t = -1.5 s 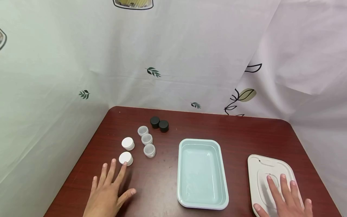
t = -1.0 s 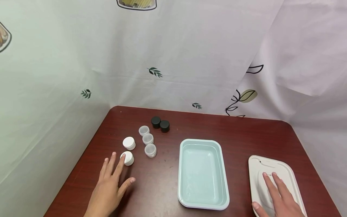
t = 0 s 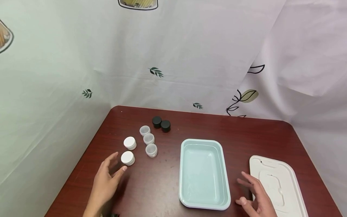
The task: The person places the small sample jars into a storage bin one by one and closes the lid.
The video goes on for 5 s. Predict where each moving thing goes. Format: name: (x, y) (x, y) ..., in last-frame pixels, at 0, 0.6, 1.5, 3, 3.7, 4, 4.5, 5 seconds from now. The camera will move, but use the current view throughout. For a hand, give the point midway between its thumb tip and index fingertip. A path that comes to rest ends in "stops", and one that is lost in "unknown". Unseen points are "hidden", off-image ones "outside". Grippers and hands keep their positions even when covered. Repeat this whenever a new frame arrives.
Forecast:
white sample jar: (128, 158) (128, 158) (129, 157) (128, 155) (149, 146) (168, 144) (191, 144) (208, 151)
left hand: (117, 161) (119, 161) (122, 160) (121, 157) (143, 148) (162, 146) (188, 145) (205, 151)
right hand: (240, 185) (227, 188) (223, 191) unknown

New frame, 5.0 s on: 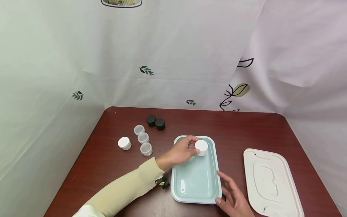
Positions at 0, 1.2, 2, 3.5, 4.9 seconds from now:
left hand: (199, 148) (199, 148) (161, 133) (117, 143) (115, 139)

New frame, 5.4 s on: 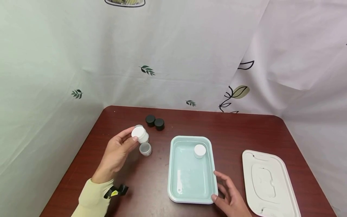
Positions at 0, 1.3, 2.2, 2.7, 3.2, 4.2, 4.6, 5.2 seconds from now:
white sample jar: (140, 134) (200, 159) (202, 162) stops
left hand: (133, 134) (198, 158) (199, 163) (199, 164) (192, 153) (133, 142) (138, 149) (141, 150)

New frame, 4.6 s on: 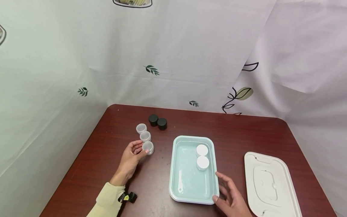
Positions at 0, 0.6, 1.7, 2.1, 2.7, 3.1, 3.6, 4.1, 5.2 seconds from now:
translucent sample jar: (148, 148) (148, 147) (154, 146) (169, 148) (198, 171) (203, 174) stops
left hand: (141, 148) (144, 149) (148, 145) (165, 148) (197, 170) (202, 177) (203, 178) (203, 178) (162, 129)

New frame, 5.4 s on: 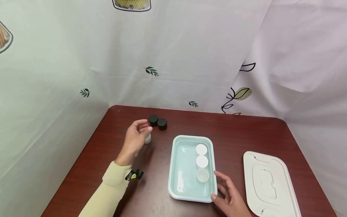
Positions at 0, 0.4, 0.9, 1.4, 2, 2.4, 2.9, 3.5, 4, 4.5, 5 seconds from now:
translucent sample jar: (148, 139) (148, 139) (148, 139) (146, 137) (145, 137) (145, 135) (163, 138) (190, 166) (198, 184) (200, 188) (201, 189)
left hand: (146, 125) (135, 128) (137, 134) (142, 138) (141, 137) (140, 135) (158, 137) (187, 166) (196, 187) (198, 190) (200, 192)

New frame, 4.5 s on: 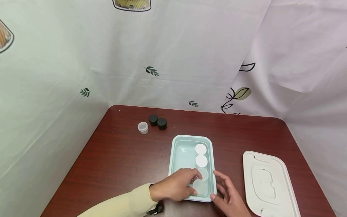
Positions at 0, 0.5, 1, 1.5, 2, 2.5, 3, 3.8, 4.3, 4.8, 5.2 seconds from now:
translucent sample jar: (143, 128) (143, 128) (143, 128) (143, 128) (143, 128) (143, 128) (143, 128) (143, 128) (143, 127) (159, 132) (179, 142)
left hand: (198, 189) (200, 191) (204, 192) (199, 188) (176, 155) (142, 128) (136, 123) (139, 127) (139, 126) (156, 131) (177, 141)

